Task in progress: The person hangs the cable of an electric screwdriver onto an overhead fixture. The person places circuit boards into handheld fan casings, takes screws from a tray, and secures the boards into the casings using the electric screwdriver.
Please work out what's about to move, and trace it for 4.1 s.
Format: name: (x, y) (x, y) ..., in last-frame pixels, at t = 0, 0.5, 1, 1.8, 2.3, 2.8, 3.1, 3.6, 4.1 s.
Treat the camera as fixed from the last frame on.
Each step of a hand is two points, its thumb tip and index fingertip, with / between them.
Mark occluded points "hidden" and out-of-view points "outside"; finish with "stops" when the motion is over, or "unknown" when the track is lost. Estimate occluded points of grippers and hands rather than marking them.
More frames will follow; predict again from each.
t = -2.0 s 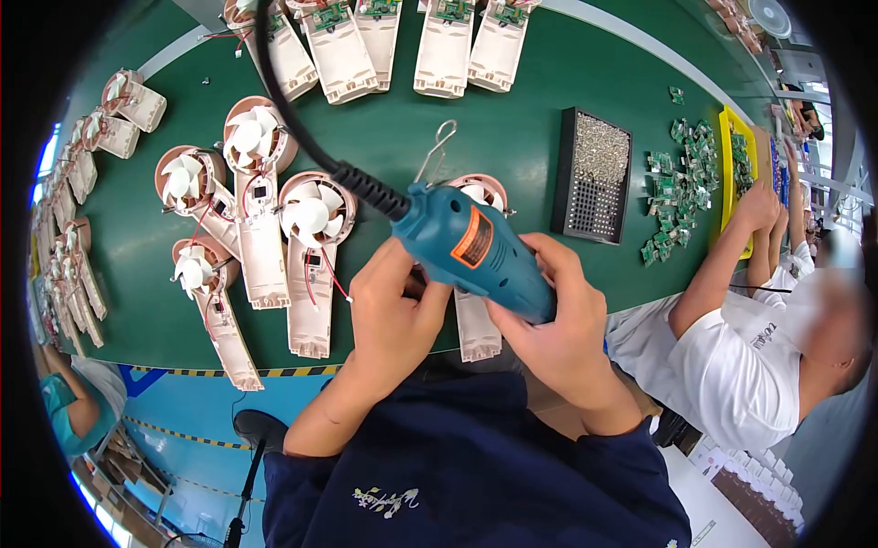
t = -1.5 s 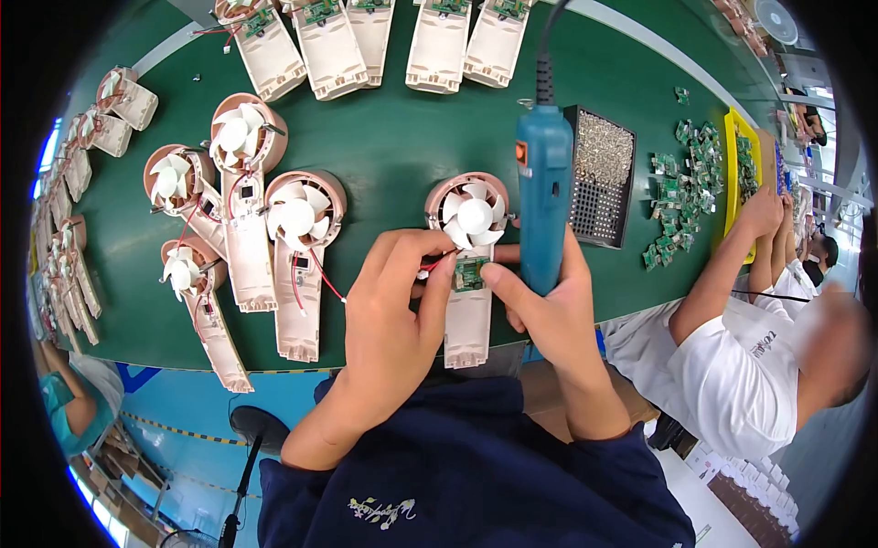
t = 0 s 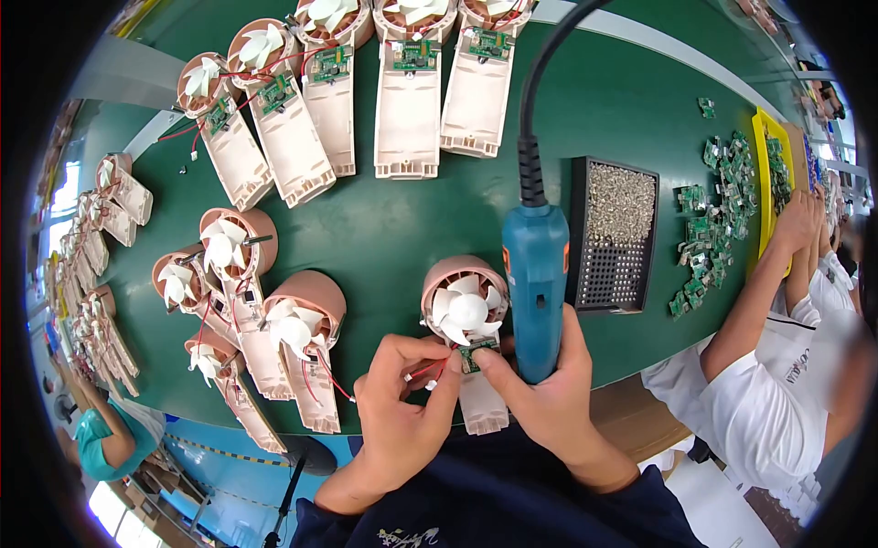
teal electric screwdriver: (535, 290) (540, 283) (650, 324) (752, 309) (743, 307) (745, 313) (733, 357) (705, 386) (689, 391)
pink handheld fan casing with circuit board: (475, 345) (471, 342) (478, 326) (534, 271) stops
left hand: (459, 361)/(439, 350) (457, 364)/(443, 349) (482, 355)/(479, 318) (529, 310)/(535, 269) (529, 310)/(532, 270) (527, 308)/(534, 269) stops
right hand: (481, 356)/(517, 304) (481, 352)/(519, 302) (639, 373)/(614, 303) (792, 357)/(796, 236) (781, 373)/(784, 212) (781, 381)/(782, 222) (785, 408)/(797, 297) (722, 398)/(769, 349) (693, 415)/(767, 372)

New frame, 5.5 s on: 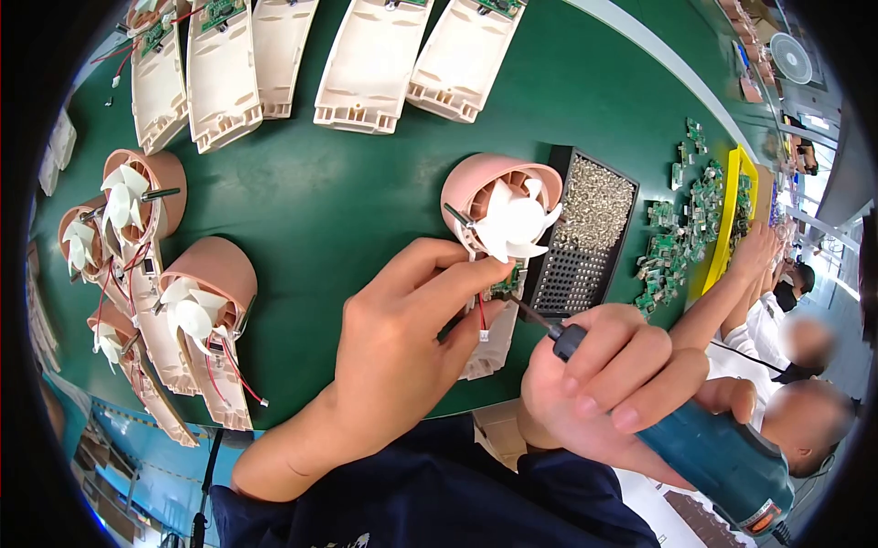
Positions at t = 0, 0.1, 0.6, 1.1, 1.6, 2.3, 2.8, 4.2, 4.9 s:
teal electric screwdriver: (679, 427) (681, 424) (661, 439) (687, 397) (595, 323) (601, 335) (580, 338) (547, 331) (547, 330)
pink handheld fan casing with circuit board: (499, 263) (499, 264) (499, 265) (493, 289) (472, 358) (496, 364) (491, 367) (478, 363) (476, 362)
left hand: (478, 305)/(502, 260) (479, 306)/(502, 260) (477, 304)/(503, 260) (487, 332)/(501, 280) (464, 396)/(481, 358) (489, 400)/(510, 364) (485, 398)/(505, 363) (459, 359)/(444, 355) unknown
right hand: (717, 482)/(766, 390) (715, 485)/(773, 386) (695, 467)/(757, 410) (664, 452)/(688, 366) (501, 382)/(527, 326) (521, 387)/(537, 339) (513, 386)/(533, 345) (480, 389)/(507, 342) (480, 394)/(507, 345)

